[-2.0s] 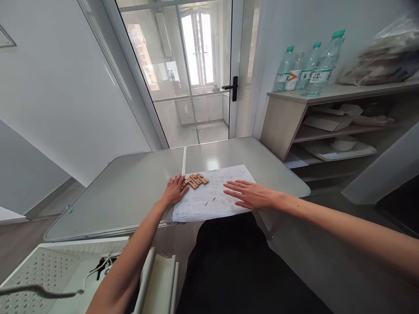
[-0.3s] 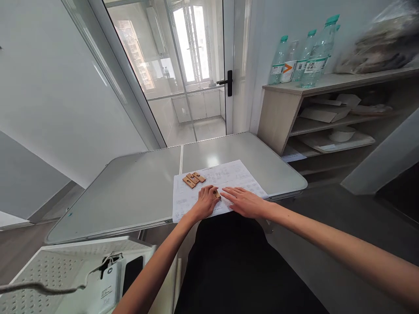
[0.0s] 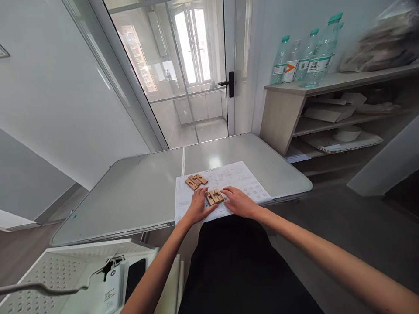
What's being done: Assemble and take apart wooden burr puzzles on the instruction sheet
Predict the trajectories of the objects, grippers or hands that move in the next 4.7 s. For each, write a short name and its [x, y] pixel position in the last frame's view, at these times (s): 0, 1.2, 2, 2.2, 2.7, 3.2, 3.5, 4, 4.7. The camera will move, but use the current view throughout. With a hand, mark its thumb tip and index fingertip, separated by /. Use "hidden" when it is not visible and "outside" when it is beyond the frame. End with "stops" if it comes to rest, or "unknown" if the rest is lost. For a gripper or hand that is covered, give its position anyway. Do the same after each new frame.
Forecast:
light notched wooden puzzle block: [209, 198] [203, 194] [208, 195] [207, 196] [218, 200] [217, 201] [215, 201] [216, 204] [216, 207]
light notched wooden puzzle block: [219, 195] [221, 190] [223, 190] [222, 193] [220, 202] [220, 200] [216, 200] [214, 203] [215, 206]
left hand: [217, 206]/[212, 189] [209, 201]/[203, 185] [213, 200]/[202, 184] [214, 205]/[202, 185] [225, 214]/[216, 189] [223, 213]/[214, 190] [221, 213]/[212, 192] [223, 216]/[215, 195] [227, 220]/[218, 194]
right hand: [227, 203]/[219, 193] [220, 199]/[222, 196] [232, 190]/[220, 188] [232, 192]/[220, 191] [229, 198]/[215, 201] [228, 199]/[217, 199] [227, 193]/[213, 199] [219, 193]/[209, 198] [217, 196]/[211, 199]

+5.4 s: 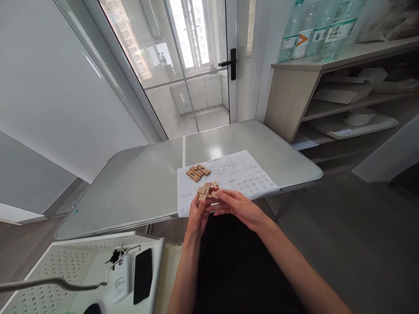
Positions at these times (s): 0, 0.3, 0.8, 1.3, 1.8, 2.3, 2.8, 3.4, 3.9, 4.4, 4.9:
light notched wooden puzzle block: [204, 193] [201, 189] [198, 189] [202, 192] [203, 194] [202, 194] [202, 194] [207, 196] [217, 202] stops
light notched wooden puzzle block: [209, 189] [208, 190] [203, 192] [205, 199] [206, 200] [204, 201] [203, 200] [209, 201] [217, 206] stops
light notched wooden puzzle block: hidden hidden [216, 187] [214, 188] [207, 191] [206, 192] [206, 192] [208, 193] [219, 198] [215, 197] [215, 196]
left hand: [204, 200]/[213, 188] [201, 194]/[207, 185] [198, 190]/[203, 187] [198, 190]/[206, 192] [198, 190]/[205, 192] [198, 189]/[204, 195] [198, 189]/[203, 201] [203, 190]/[210, 191] [214, 196]/[219, 196] [221, 204]/[218, 194] [227, 212]/[217, 193]
right hand: [216, 191]/[206, 193] [217, 190]/[213, 193] [216, 193]/[217, 189] [214, 193]/[212, 191] [211, 199]/[209, 188] [213, 198]/[210, 189] [212, 198]/[214, 190] [212, 196]/[212, 191] [212, 201]/[216, 191] [219, 191]/[218, 194] [218, 188]/[218, 196]

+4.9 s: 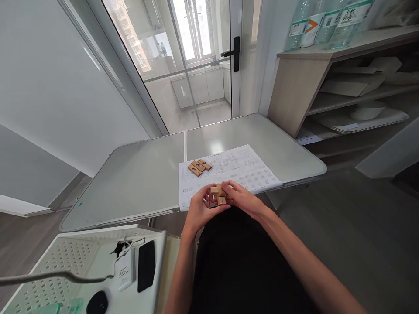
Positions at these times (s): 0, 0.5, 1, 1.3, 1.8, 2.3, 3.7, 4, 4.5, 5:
light notched wooden puzzle block: [218, 195] [213, 192] [212, 190] [208, 190] [212, 192] [233, 167] [245, 156] stops
light notched wooden puzzle block: [220, 198] [213, 193] [212, 190] [208, 191] [212, 194] [233, 168] [245, 156] stops
light notched wooden puzzle block: [217, 190] [210, 187] [210, 185] [207, 186] [210, 192] [233, 167] [245, 156] stops
left hand: [229, 206]/[218, 187] [225, 202]/[211, 183] [223, 199]/[209, 182] [219, 200]/[205, 181] [222, 205]/[210, 184] [181, 180]/[169, 172] [185, 181]/[176, 175] stops
right hand: [220, 182]/[219, 190] [218, 183]/[217, 186] [216, 184]/[214, 184] [213, 185]/[214, 192] [215, 186]/[212, 195] [236, 166]/[231, 169] [241, 174]/[244, 179] [242, 174]/[246, 183] stops

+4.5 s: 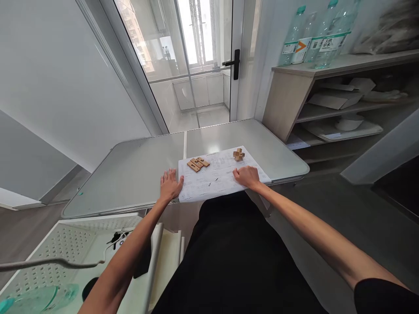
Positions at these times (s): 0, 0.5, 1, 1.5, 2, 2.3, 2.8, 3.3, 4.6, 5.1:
left hand: [182, 176]/[175, 170] [181, 177]/[175, 171] [177, 177]/[176, 171] [176, 177]/[176, 171] [177, 177]/[176, 171] [177, 177]/[176, 171] [178, 177]/[177, 171] [180, 173]/[177, 166] [205, 166]/[198, 158] [207, 165]/[199, 157]

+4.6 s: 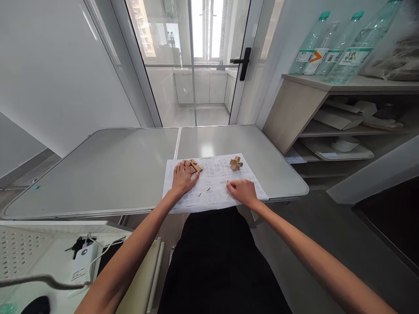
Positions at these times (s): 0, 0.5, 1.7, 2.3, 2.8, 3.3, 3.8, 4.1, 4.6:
flat slotted wooden puzzle piece: hidden hidden [193, 182] [183, 182] [183, 178] [180, 180] [185, 176] [189, 178] [192, 183]
flat notched wooden puzzle piece: [192, 169] [192, 169] [185, 181] [170, 176] stops
flat notched wooden puzzle piece: [197, 167] [196, 166] [201, 179] [200, 180] [201, 184] [205, 181] [195, 192] [190, 192] [193, 198]
left hand: [198, 172]/[192, 162] [201, 171]/[192, 160] [202, 189]/[198, 166] [187, 188]/[186, 177] [179, 183]/[180, 179] [176, 182]/[177, 183] [178, 178]/[183, 181] [182, 181]/[187, 183] [183, 187]/[190, 185]
right hand: [228, 182]/[234, 194] [228, 182]/[233, 193] [226, 185]/[233, 196] [201, 188]/[203, 181] [203, 192]/[205, 187] [202, 191]/[207, 189] [196, 199]/[199, 197] [191, 203]/[195, 201] [197, 210]/[200, 206]

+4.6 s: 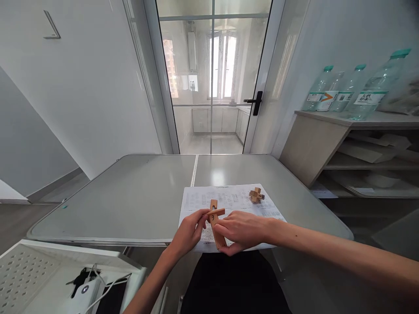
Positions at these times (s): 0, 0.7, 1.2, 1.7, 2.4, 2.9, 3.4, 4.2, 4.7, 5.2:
flat slotted wooden puzzle piece: [215, 213] [213, 214] [210, 209] [209, 211] [205, 200] [212, 196] [213, 196] [214, 200] stops
flat notched wooden puzzle piece: [217, 230] [216, 229] [212, 222] [211, 223] [209, 211] [206, 197] [209, 198] [209, 201] [209, 203] [207, 198]
left hand: [207, 217]/[213, 215] [205, 221]/[213, 213] [200, 218]/[208, 208] [199, 220]/[206, 209] [198, 212]/[201, 200] [204, 208]/[210, 197] [204, 208]/[210, 197] [204, 213]/[211, 202] stops
right hand: [222, 247]/[225, 242] [221, 237]/[221, 232] [217, 231]/[222, 230] [216, 235]/[224, 231] [211, 212]/[217, 214] [208, 201]/[212, 210] [213, 205]/[215, 212] [213, 208]/[216, 220] [211, 209]/[215, 222] [211, 205]/[213, 217]

